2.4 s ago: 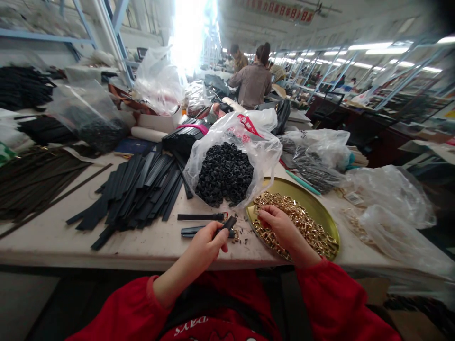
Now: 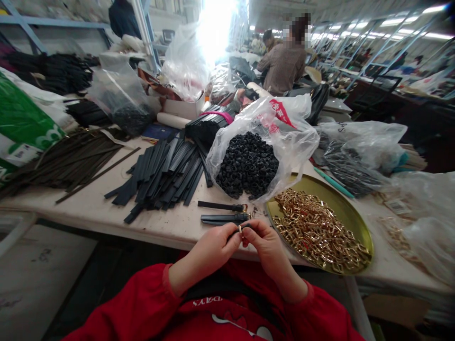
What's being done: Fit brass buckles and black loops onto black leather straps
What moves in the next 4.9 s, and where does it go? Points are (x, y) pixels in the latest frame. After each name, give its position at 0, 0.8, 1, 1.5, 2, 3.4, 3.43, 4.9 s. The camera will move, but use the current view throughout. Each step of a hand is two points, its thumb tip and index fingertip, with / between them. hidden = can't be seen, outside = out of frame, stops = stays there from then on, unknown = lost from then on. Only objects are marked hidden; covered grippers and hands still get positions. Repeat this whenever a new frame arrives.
black leather strap: (235, 234) (237, 237) (239, 236) (240, 232) (240, 234) (229, 212) (229, 214) (231, 228)
brass buckle: (241, 229) (241, 233) (243, 231) (236, 236) (236, 238) hidden hidden (238, 229)
small black loop: hidden hidden hidden hidden hidden (245, 210) (245, 211) (242, 225)
left hand: (242, 235)/(242, 245) (236, 242)/(238, 246) (238, 242)/(239, 246) (240, 238)/(236, 246) (240, 239)/(234, 245) (234, 213)/(235, 216) (234, 215)/(235, 217) (236, 233)/(241, 221)
right hand: (243, 228)/(244, 230) (246, 233)/(248, 232) (245, 231)/(247, 228) (243, 236)/(240, 234) (240, 240)/(240, 237) (246, 208)/(247, 213) (247, 209)/(248, 214) (244, 225)/(243, 226)

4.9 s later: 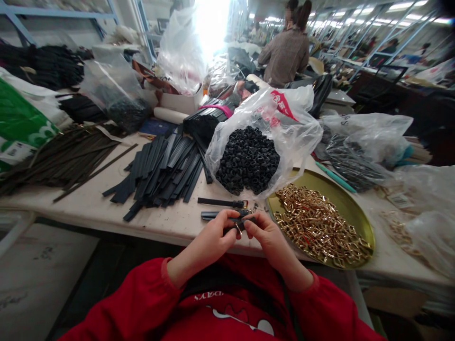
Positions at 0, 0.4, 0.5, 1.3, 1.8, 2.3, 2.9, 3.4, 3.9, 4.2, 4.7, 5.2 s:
black leather strap: (232, 225) (232, 229) (232, 231) (237, 243) (238, 246) (236, 241) (237, 242) (237, 232) (233, 219) (217, 215) (220, 217) hidden
small black loop: (243, 222) (243, 232) (243, 234) (241, 242) (240, 246) (240, 243) (239, 244) (240, 236) hidden hidden hidden hidden
black leather strap: hidden hidden hidden hidden hidden hidden hidden hidden hidden hidden (175, 196) (213, 234)
left hand: (237, 230)/(241, 218) (234, 230)/(229, 227) (235, 231)/(230, 230) (241, 248)/(242, 241) (241, 254)/(247, 245) (238, 253)/(246, 242) (239, 247)/(239, 245) (237, 240)/(235, 251) (237, 224)/(236, 233) (192, 195)/(192, 198) (169, 202)/(168, 200) (225, 215)/(228, 205)
right hand: (245, 222)/(244, 223) (253, 224)/(247, 229) (249, 229)/(246, 229) (245, 237)/(244, 233) (245, 243)/(240, 243) (245, 236)/(243, 239) (244, 241)/(241, 244) (244, 233)/(240, 233) (239, 221)/(235, 220) (238, 205)/(238, 207) (247, 204)/(247, 201) (251, 187)/(251, 189)

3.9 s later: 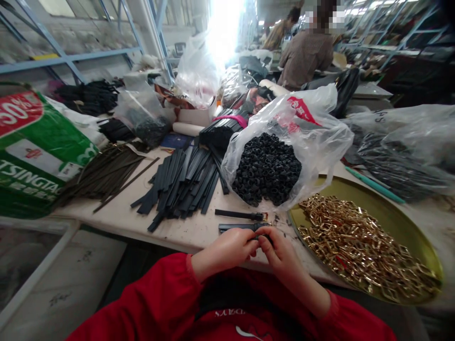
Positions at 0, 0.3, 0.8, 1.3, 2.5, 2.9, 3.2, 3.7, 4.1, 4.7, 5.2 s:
black leather strap: (253, 236) (236, 230) (239, 229) hidden (237, 230) stops
black leather strap: hidden hidden (194, 209) (233, 251) (258, 241) (269, 244) (261, 228) (268, 229) (260, 231) (256, 235) (262, 243)
small black loop: hidden hidden hidden (268, 195) (261, 241) (267, 245) hidden hidden hidden hidden hidden
brass buckle: hidden hidden hidden hidden hidden hidden hidden (302, 213) (276, 238) (269, 242) (265, 242)
left hand: (257, 240)/(256, 249) (210, 207)/(210, 210) (188, 214)/(187, 213) (245, 231)/(247, 219) (259, 245)/(259, 255) (266, 248)/(267, 241) (262, 234)/(258, 244) (269, 235)/(266, 249) (265, 239)/(263, 246) (260, 243)/(259, 246) (263, 251)/(265, 259)
right hand: (260, 237)/(255, 235) (258, 218)/(257, 219) (268, 218)/(267, 214) (271, 198)/(270, 200) (263, 243)/(262, 238) (268, 250)/(267, 229) (317, 214)/(318, 211) (307, 218)/(299, 216) (276, 244)/(276, 238) (267, 259)/(259, 234) (270, 242)/(265, 235)

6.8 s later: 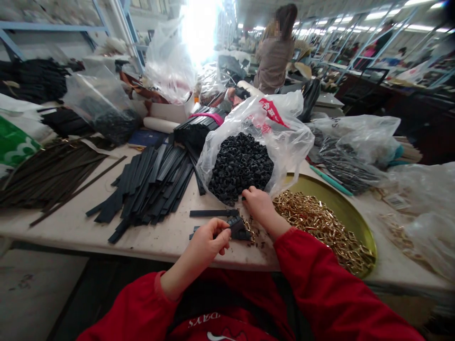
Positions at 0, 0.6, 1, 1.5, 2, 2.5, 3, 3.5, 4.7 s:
black leather strap: (233, 229) (229, 223) (233, 231) (234, 238) (233, 239) (231, 242) (232, 243) (231, 256) (237, 266)
brass buckle: (246, 227) hidden hidden hidden hidden hidden (227, 249) hidden hidden
small black loop: (243, 196) (240, 221) (239, 236) (238, 239) (236, 241) (232, 245) (236, 247) (239, 268) hidden
left hand: (230, 231)/(229, 232) (225, 225)/(222, 231) (231, 240)/(227, 245) (232, 248)/(228, 252) (229, 247)/(227, 253) (231, 248)/(228, 255) (227, 252)/(227, 240) (232, 263)/(224, 262) (236, 281)/(242, 273)
right hand: (246, 198)/(244, 199) (239, 214)/(236, 222) (242, 231)/(232, 235) (240, 229)/(238, 240) (239, 236)/(230, 238) (234, 246)/(227, 247) (244, 244)/(236, 256) (238, 270)/(234, 270) (241, 270)/(236, 271)

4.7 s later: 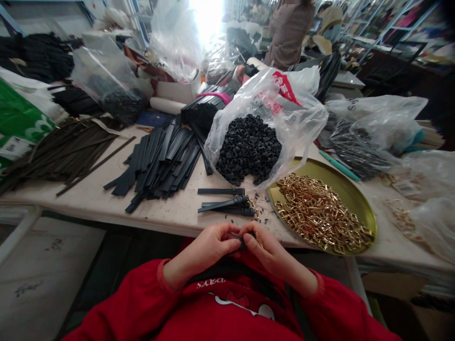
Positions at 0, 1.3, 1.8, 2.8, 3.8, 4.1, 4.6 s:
black leather strap: (240, 238) (212, 207) stops
black leather strap: hidden (214, 173) (215, 216) (234, 206) (243, 206) (245, 200) (236, 209)
small black loop: hidden hidden (256, 169) (242, 201) hidden hidden hidden
brass buckle: hidden hidden hidden hidden hidden (262, 209) (247, 211)
left hand: (240, 244)/(245, 239) (192, 188)/(200, 176) (226, 204)/(230, 200) (234, 210)/(233, 221) (243, 210)/(242, 218) (249, 205)/(246, 210) (241, 215)/(240, 218)
right hand: (245, 236)/(240, 237) (246, 181)/(246, 173) (253, 173)/(252, 171) (245, 200)/(244, 198) (290, 192)/(289, 195) (263, 208)/(264, 212) (245, 220)/(238, 212)

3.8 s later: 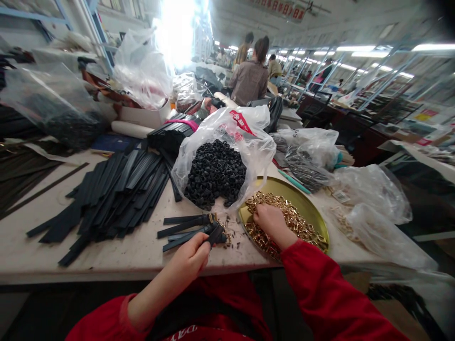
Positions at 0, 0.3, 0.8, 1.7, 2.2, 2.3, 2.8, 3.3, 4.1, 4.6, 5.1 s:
black leather strap: (211, 238) (211, 232) (203, 244) (210, 249) (206, 252) (208, 249) (208, 254) (212, 255) (209, 247) (204, 234) (198, 227)
brass buckle: hidden (229, 239) (214, 244) (217, 238) (211, 244) (207, 251) (204, 260) (207, 262) (221, 242) (216, 228) (210, 224)
left hand: (211, 242)/(210, 252) (215, 237)/(214, 243) (208, 250)/(207, 253) (209, 253)/(211, 265) (210, 257)/(210, 262) (209, 258)/(209, 264) (207, 261)/(209, 272) (208, 262)/(209, 276) (211, 251)/(213, 247) (204, 235)/(206, 239) (200, 228)/(203, 232)
right hand: (257, 213)/(257, 216) (230, 239)/(232, 241) (212, 255)/(204, 246) (220, 236)/(221, 231) (216, 245)/(216, 244) (212, 250)/(213, 247) (212, 253)/(214, 261) (211, 261)/(212, 258) (219, 230)/(216, 234) (222, 205)/(222, 205) (217, 205)/(220, 208)

